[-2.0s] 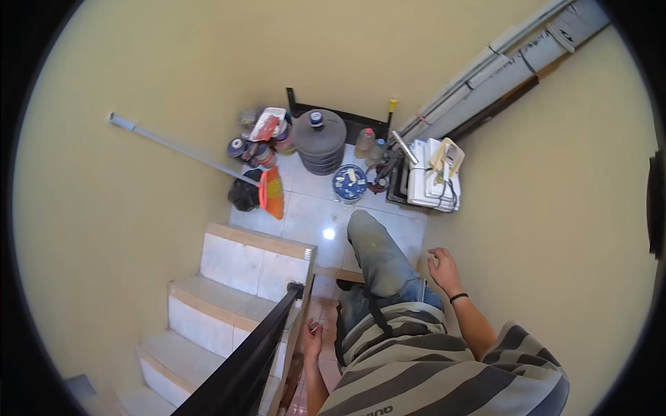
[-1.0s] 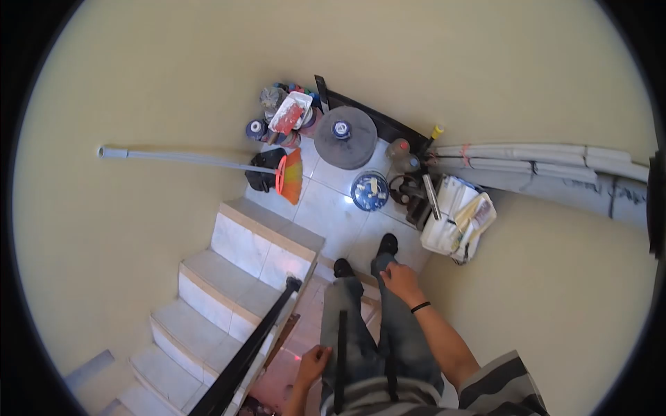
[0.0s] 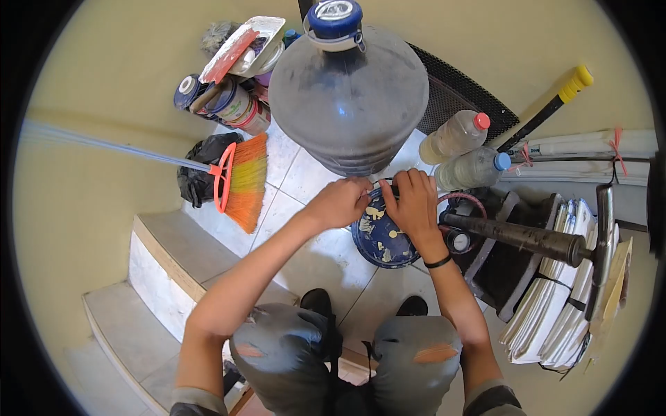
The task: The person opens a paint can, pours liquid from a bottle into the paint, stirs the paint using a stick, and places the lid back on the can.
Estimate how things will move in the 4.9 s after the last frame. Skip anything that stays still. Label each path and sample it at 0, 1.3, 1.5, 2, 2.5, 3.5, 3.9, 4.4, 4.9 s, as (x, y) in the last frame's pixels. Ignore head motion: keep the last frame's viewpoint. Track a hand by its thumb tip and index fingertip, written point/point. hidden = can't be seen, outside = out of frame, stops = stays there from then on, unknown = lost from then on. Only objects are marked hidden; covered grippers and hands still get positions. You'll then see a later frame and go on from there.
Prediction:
left hand: (367, 201)/(370, 189) (380, 222)/(356, 183) (379, 222)/(354, 184) (374, 229)/(349, 193) (366, 222)/(330, 203) (375, 220)/(342, 202) (374, 220)/(347, 207) (376, 232)/(341, 204) (379, 232)/(347, 193)
right hand: (383, 183)/(397, 183) (378, 177)/(392, 176) (377, 178)/(390, 177) (413, 229)/(430, 222) (408, 222)/(422, 214) (367, 180)/(396, 177) (368, 180)/(388, 177) (342, 210)/(354, 195) (364, 188)/(374, 179)

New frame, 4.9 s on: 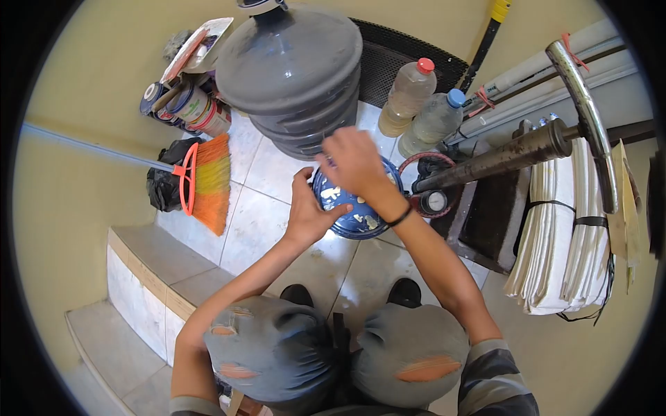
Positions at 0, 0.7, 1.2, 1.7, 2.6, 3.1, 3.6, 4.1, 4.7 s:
blue paint can lid: (356, 205) (356, 192) (355, 190) (354, 185) (359, 193) (348, 199) stops
paint can: (356, 205) (356, 205) (356, 205) (356, 205) (358, 197) (348, 201) stops
left hand: (350, 206)/(311, 171) (347, 238)/(356, 200) (347, 240)/(354, 200) (354, 240)/(358, 193) (351, 201)/(329, 151) (348, 225)/(307, 167) stops
right hand: (326, 159)/(335, 149) (381, 243)/(373, 223) (365, 239)/(359, 217) (365, 232)/(360, 209) (381, 180)/(404, 170) (335, 173)/(378, 170) (335, 180)/(378, 170) stops

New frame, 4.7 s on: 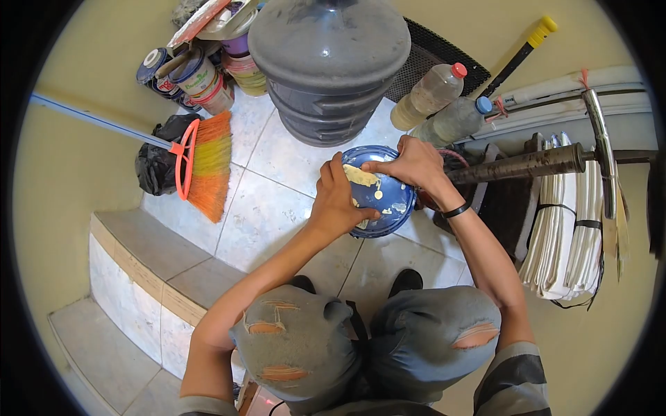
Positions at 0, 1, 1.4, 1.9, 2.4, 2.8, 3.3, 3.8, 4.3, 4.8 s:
blue paint can lid: (374, 191) (399, 229) (365, 238) (320, 249) (279, 227) (255, 197) (274, 201) (301, 206) stops
left hand: (375, 216)/(337, 153) (330, 159)/(322, 165) (315, 168)/(329, 181) (251, 188)/(264, 193) (225, 193)/(236, 189) (222, 174)/(230, 170) (251, 179)/(254, 184) (252, 166)/(246, 159) (342, 238)/(342, 192) (405, 330)/(439, 282)
right hand: (366, 170)/(404, 161) (368, 188)/(399, 174) (320, 234)/(341, 210) (434, 175)/(437, 164) (463, 193)/(461, 187) (463, 202)/(458, 196) (470, 207)/(468, 201) (617, 305)/(634, 287) (630, 248)/(631, 256) (633, 259)/(626, 273)

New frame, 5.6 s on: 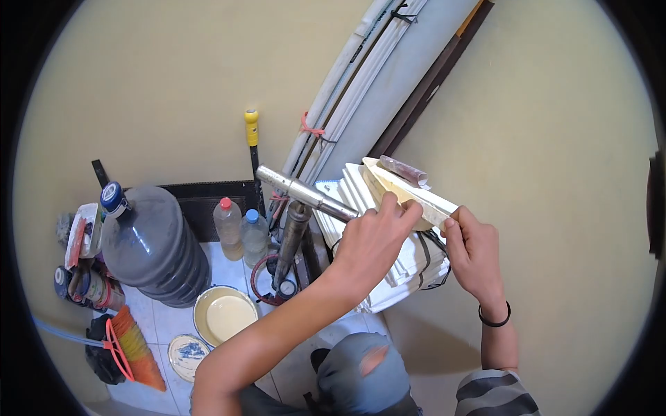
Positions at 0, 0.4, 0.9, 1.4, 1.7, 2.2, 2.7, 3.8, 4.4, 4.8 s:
cream paint tray: (401, 196) (397, 202) (400, 200) (406, 207) (406, 209) (398, 217) (406, 214) (409, 208) (395, 217) (399, 213)
paint-coated stir stick: (414, 191) (421, 200) (427, 194) (428, 186) (425, 184) (425, 189) (426, 176) (412, 145) (423, 171) (427, 210)
flat white stick: hidden hidden hidden hidden hidden (442, 175) (439, 167) (420, 150) (430, 177) (436, 201)
left hand: (393, 227)/(403, 210) (395, 240)/(413, 223) (398, 241)/(413, 225) (405, 250)/(418, 237) (404, 253)/(415, 241) (392, 264)/(401, 252) (388, 260)/(401, 252) (390, 257)/(405, 247) (393, 257)/(402, 248) (411, 258)/(406, 234)
right hand: (449, 221)/(454, 233) (464, 212)/(463, 229) (475, 201)/(473, 221) (480, 170)/(480, 193) (477, 163)/(479, 188) (478, 167)/(467, 167) (483, 152)/(466, 155) (459, 104)/(443, 117) (475, 147)/(474, 166) (477, 223)/(489, 236)

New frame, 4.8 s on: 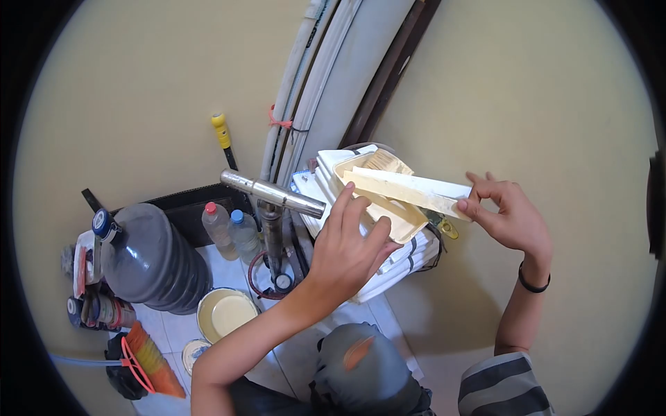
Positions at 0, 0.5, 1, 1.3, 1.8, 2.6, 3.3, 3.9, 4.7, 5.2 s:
cream paint tray: (381, 198) (381, 208) (386, 204) (385, 198) (384, 196) (383, 194) (382, 188) (382, 183) (379, 193) (379, 193)
paint-coated stir stick: (405, 194) (414, 212) (405, 198) (403, 191) (402, 192) (376, 158) (375, 152) (418, 118) (173, 309) (187, 311)
flat white stick: (414, 183) hidden hidden hidden hidden (407, 209) stops
left hand: (393, 247)/(383, 223) (393, 246)/(378, 224) (392, 242)/(380, 227) (395, 233)/(381, 225) (393, 227)/(379, 222) (392, 225)/(380, 219) (395, 223)/(381, 218) (403, 227)/(387, 217) (160, 337)/(156, 315) (168, 325)/(169, 316)
right hand: (461, 204)/(477, 215) (365, 185)/(375, 176) (358, 185)/(362, 179) (361, 178)/(362, 171) (363, 175)/(351, 168) (368, 165)/(357, 160) (365, 166)/(357, 163) (369, 110)/(357, 109) (185, 326)/(154, 275) (192, 324)/(171, 286)

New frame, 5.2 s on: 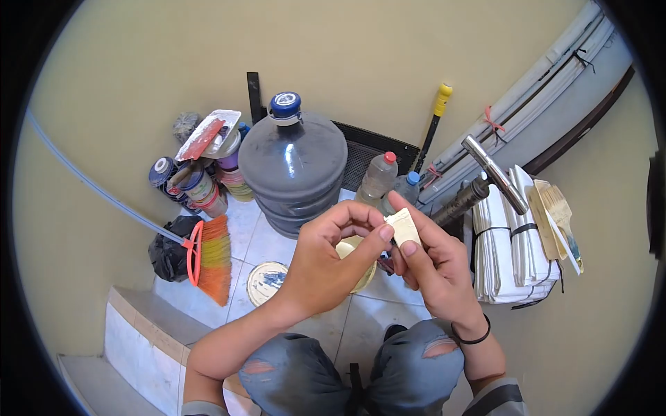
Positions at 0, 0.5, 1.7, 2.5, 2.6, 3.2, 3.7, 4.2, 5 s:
paint-coated stir stick: (404, 231) (418, 255) (398, 236) (391, 249) (391, 258) (390, 259) (390, 252) (398, 243) (382, 251)
left hand: (387, 234)/(384, 225) (398, 230)/(398, 226) (362, 231)/(367, 219) (353, 248)/(356, 237) (355, 260)/(356, 248) (358, 265)/(356, 256) (354, 249)/(359, 236) (366, 240)/(366, 226) (351, 246)/(350, 239)
right hand: (404, 246)/(395, 199) (416, 236)/(383, 200) (396, 241)/(404, 194) (390, 262)/(400, 202) (391, 270)/(393, 205) (393, 269)/(392, 203) (389, 261)/(404, 197) (396, 251)/(411, 193) (383, 259)/(392, 208)

